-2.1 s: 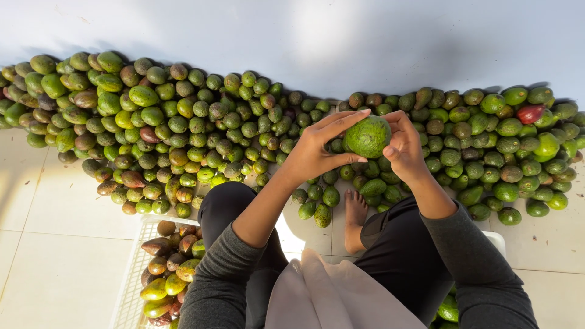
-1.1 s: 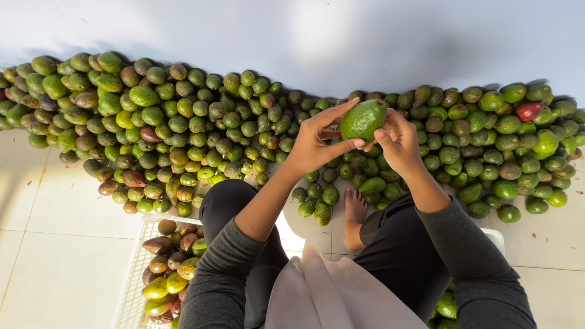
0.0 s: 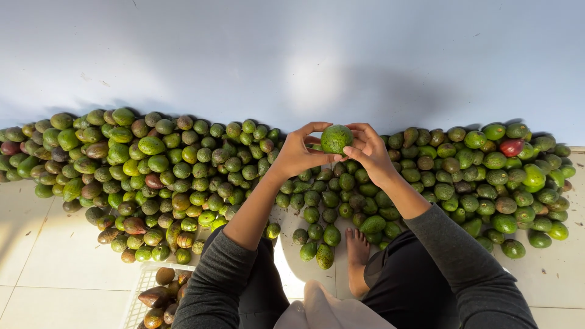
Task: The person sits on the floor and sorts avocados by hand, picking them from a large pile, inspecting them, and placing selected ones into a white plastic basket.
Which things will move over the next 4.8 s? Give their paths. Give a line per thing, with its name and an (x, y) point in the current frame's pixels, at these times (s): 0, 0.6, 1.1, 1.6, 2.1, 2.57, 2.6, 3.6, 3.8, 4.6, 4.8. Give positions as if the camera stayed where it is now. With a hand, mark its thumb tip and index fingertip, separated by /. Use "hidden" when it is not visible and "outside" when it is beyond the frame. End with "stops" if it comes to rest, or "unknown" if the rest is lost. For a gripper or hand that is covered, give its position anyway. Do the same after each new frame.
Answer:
glossy bright green avocado: (336, 140) (344, 137) (339, 136) (337, 135) (356, 140) (425, 192) (429, 201) outside outside hidden hidden
left hand: (339, 159)/(332, 124) (323, 153)/(338, 114) (338, 137)/(334, 123) (338, 147)/(329, 114) (317, 127)/(338, 133) (340, 127)/(353, 136) (343, 127)/(355, 137) (355, 145)/(359, 149) (361, 145)/(359, 147) (309, 192)/(307, 175) (304, 189)/(299, 173)
right hand: (346, 147)/(345, 128) (348, 151)/(358, 115) (344, 156)/(350, 122) (348, 152)/(350, 128) (350, 155)/(362, 125) (463, 186)/(437, 169) (465, 195)/(442, 178) outside outside (418, 199)/(419, 196) (385, 178)/(387, 173)

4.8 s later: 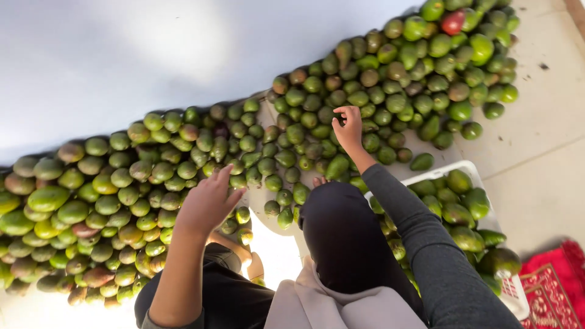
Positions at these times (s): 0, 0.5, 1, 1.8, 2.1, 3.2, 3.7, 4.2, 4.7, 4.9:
dull dark green avocado: hidden (326, 113) (305, 103) (267, 168) (263, 162) (267, 163) (260, 173) (268, 168) (260, 165) (264, 159)
left hand: (246, 190)/(234, 169) (248, 189)/(236, 165) (250, 177)/(240, 155) (271, 192)/(241, 155) (264, 179)/(238, 149) (277, 197)/(238, 151) (267, 192)/(238, 153) (277, 201)/(246, 149) (268, 195)/(237, 147) (266, 190)/(235, 150)
right hand: (335, 118)/(336, 111) (324, 122)/(324, 105) (307, 114)/(303, 87) (291, 161)/(271, 126) (271, 181)/(266, 135) (280, 179)/(275, 126) (275, 192)/(266, 149) (284, 178)/(277, 132) (274, 180)/(271, 131) (285, 165)/(275, 130)

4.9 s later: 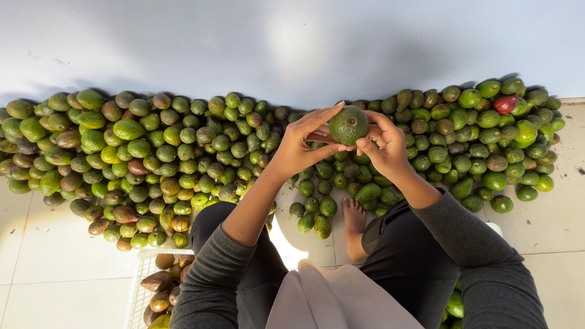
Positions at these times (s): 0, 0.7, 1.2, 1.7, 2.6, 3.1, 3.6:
left hand: (345, 145)/(341, 102) (336, 133)/(335, 120) (345, 145)/(338, 109) (348, 148)/(347, 109) (353, 155)/(351, 110) (345, 149)/(336, 108) (348, 153)/(339, 110)
right hand: (358, 139)/(358, 112) (351, 151)/(365, 111) (349, 149)/(360, 113) (358, 143)/(366, 110) (370, 138)/(388, 116) (349, 152)/(367, 120) (362, 140)/(372, 111)

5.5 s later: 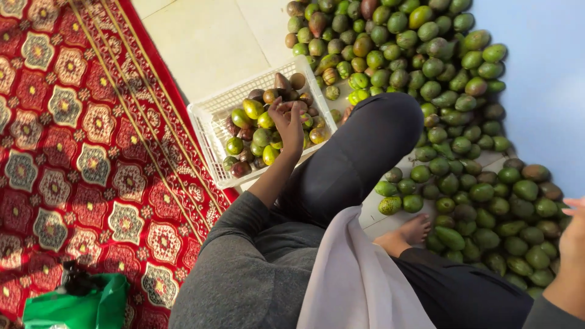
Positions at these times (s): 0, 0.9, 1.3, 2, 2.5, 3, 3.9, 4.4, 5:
speckled yellow-green avocado: (390, 206) (390, 206) (395, 208) (395, 211) (575, 188) outside outside outside outside
left hand: (294, 103)/(281, 98) (429, 201)/(431, 192) (382, 212)/(407, 204) (381, 220)/(411, 211) (550, 206)/outside outside outside outside outside
right hand: (573, 203)/(571, 192) outside outside outside outside outside outside outside outside

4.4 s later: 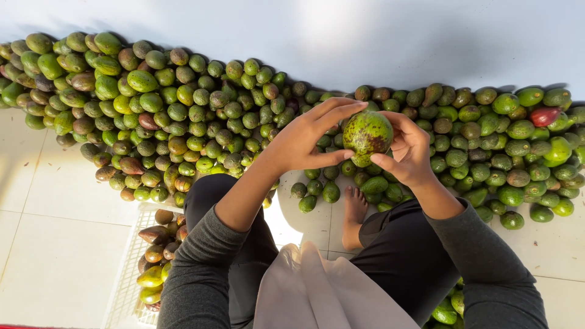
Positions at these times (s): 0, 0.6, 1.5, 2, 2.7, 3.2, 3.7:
speckled yellow-green avocado: (367, 134) (359, 133) (365, 120) (368, 135) (355, 140) (365, 130) (363, 134)
left hand: (357, 152)/(367, 105) (361, 158)/(362, 107) (360, 150)/(363, 99) (367, 157)/(377, 110) (346, 115)/(359, 100) (363, 144)/(364, 101) (350, 130)/(362, 101)
right hand: (373, 157)/(377, 114) (374, 152)/(375, 111) (378, 144)/(389, 107) (371, 158)/(384, 109) (360, 154)/(365, 121) (365, 154)/(386, 108) (361, 159)/(370, 142)

